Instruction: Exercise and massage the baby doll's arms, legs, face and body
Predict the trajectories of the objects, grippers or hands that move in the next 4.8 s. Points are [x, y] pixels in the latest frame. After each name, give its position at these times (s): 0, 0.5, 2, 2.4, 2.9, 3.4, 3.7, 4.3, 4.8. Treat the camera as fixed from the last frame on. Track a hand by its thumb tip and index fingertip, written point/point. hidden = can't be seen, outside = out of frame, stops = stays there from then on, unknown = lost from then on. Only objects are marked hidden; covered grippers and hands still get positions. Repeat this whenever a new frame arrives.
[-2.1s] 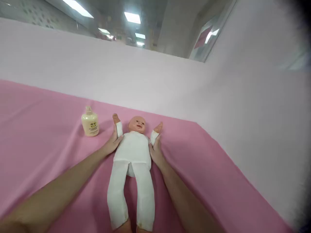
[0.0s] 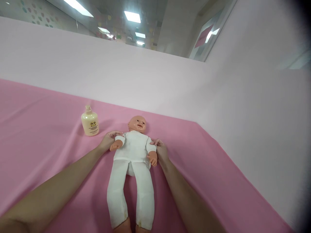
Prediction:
left hand: [119, 138]/[122, 135] [121, 140]/[124, 136] [121, 134]/[122, 132] [121, 134]/[122, 133] [120, 134]/[121, 136] [120, 134]/[120, 129] [120, 137]/[119, 130] [119, 138]/[121, 132] [121, 134]/[118, 129]

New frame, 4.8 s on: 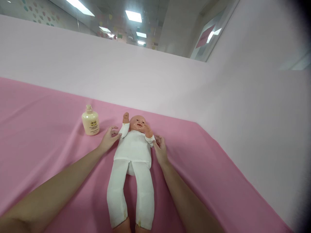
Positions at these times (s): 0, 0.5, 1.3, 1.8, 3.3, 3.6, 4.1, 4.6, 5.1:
left hand: [121, 134]/[118, 129] [120, 133]/[122, 129] [119, 135]/[122, 131] [121, 136]/[122, 130] [121, 135]/[119, 129] [121, 135]/[121, 130] [121, 135]/[121, 133] [120, 134]/[119, 140] [119, 134]/[119, 140]

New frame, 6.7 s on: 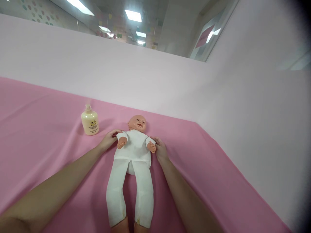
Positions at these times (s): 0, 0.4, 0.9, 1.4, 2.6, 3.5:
left hand: [121, 138]/[122, 133] [122, 136]/[122, 131] [120, 134]/[117, 130] [120, 134]/[121, 130] [120, 137]/[119, 133] [122, 136]/[121, 131]
right hand: [152, 144]/[152, 138] [151, 141]/[154, 135] [152, 139]/[155, 132] [149, 141]/[153, 132] [152, 143]/[154, 140] [152, 141]/[151, 138]

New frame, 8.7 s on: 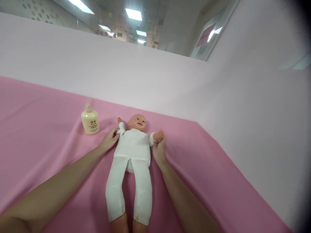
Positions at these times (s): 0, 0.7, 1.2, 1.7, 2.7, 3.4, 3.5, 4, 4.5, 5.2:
left hand: [120, 134]/[120, 129] [120, 134]/[121, 129] [121, 134]/[121, 129] [122, 135]/[121, 129] [122, 134]/[121, 126] [121, 133]/[123, 129] [121, 133]/[123, 129] [122, 134]/[120, 137] [121, 136]/[121, 127] [123, 138]/[123, 135]

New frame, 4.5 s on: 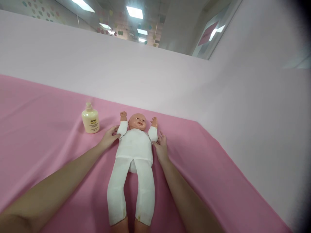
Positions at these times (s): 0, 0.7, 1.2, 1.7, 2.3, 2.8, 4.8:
left hand: [122, 135]/[122, 127] [123, 137]/[124, 135] [123, 137]/[123, 135] [121, 137]/[122, 134] [122, 132]/[122, 126] [122, 132]/[122, 126] [122, 138]/[123, 135]
right hand: [152, 140]/[158, 131] [153, 143]/[154, 139] [152, 143]/[153, 141] [152, 141]/[153, 140] [156, 138]/[154, 133] [153, 140]/[153, 134] [153, 141]/[155, 140]

